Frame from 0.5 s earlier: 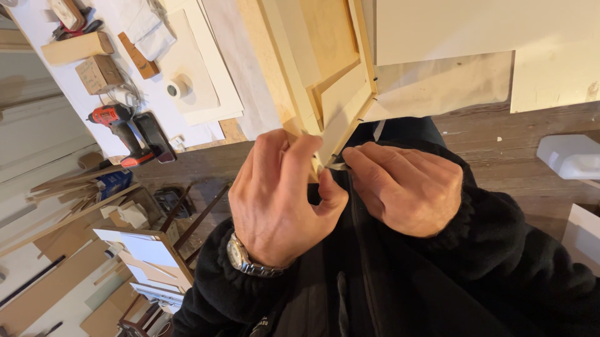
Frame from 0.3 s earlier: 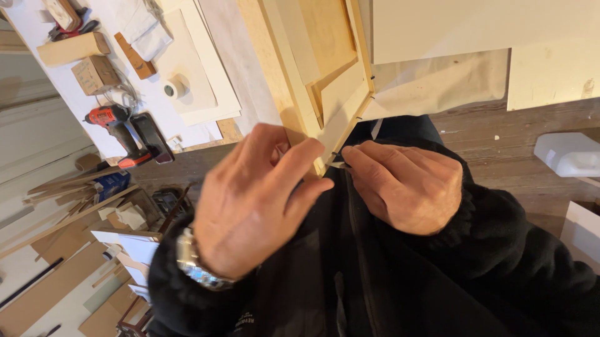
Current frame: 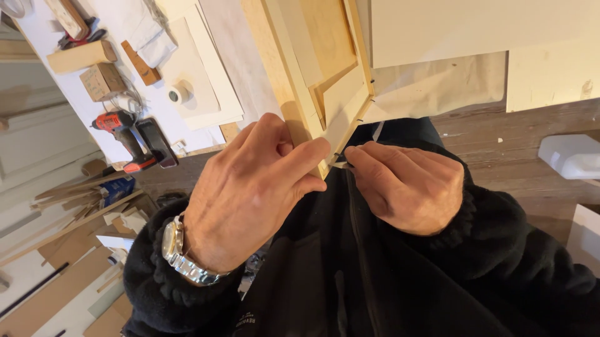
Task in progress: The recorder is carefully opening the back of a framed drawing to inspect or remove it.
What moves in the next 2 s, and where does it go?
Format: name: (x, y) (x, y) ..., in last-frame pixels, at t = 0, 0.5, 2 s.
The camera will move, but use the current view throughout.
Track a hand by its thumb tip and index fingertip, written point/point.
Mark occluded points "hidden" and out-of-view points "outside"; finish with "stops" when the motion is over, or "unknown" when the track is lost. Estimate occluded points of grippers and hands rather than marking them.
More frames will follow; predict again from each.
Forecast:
wooden picture frame: (317, 64) (321, 60) (254, 47)
left hand: (318, 188)/(321, 146) (331, 184)/(328, 144) (252, 169)/(220, 134)
right hand: (360, 167)/(355, 150) (362, 168)/(361, 149) (411, 87)/(405, 56)

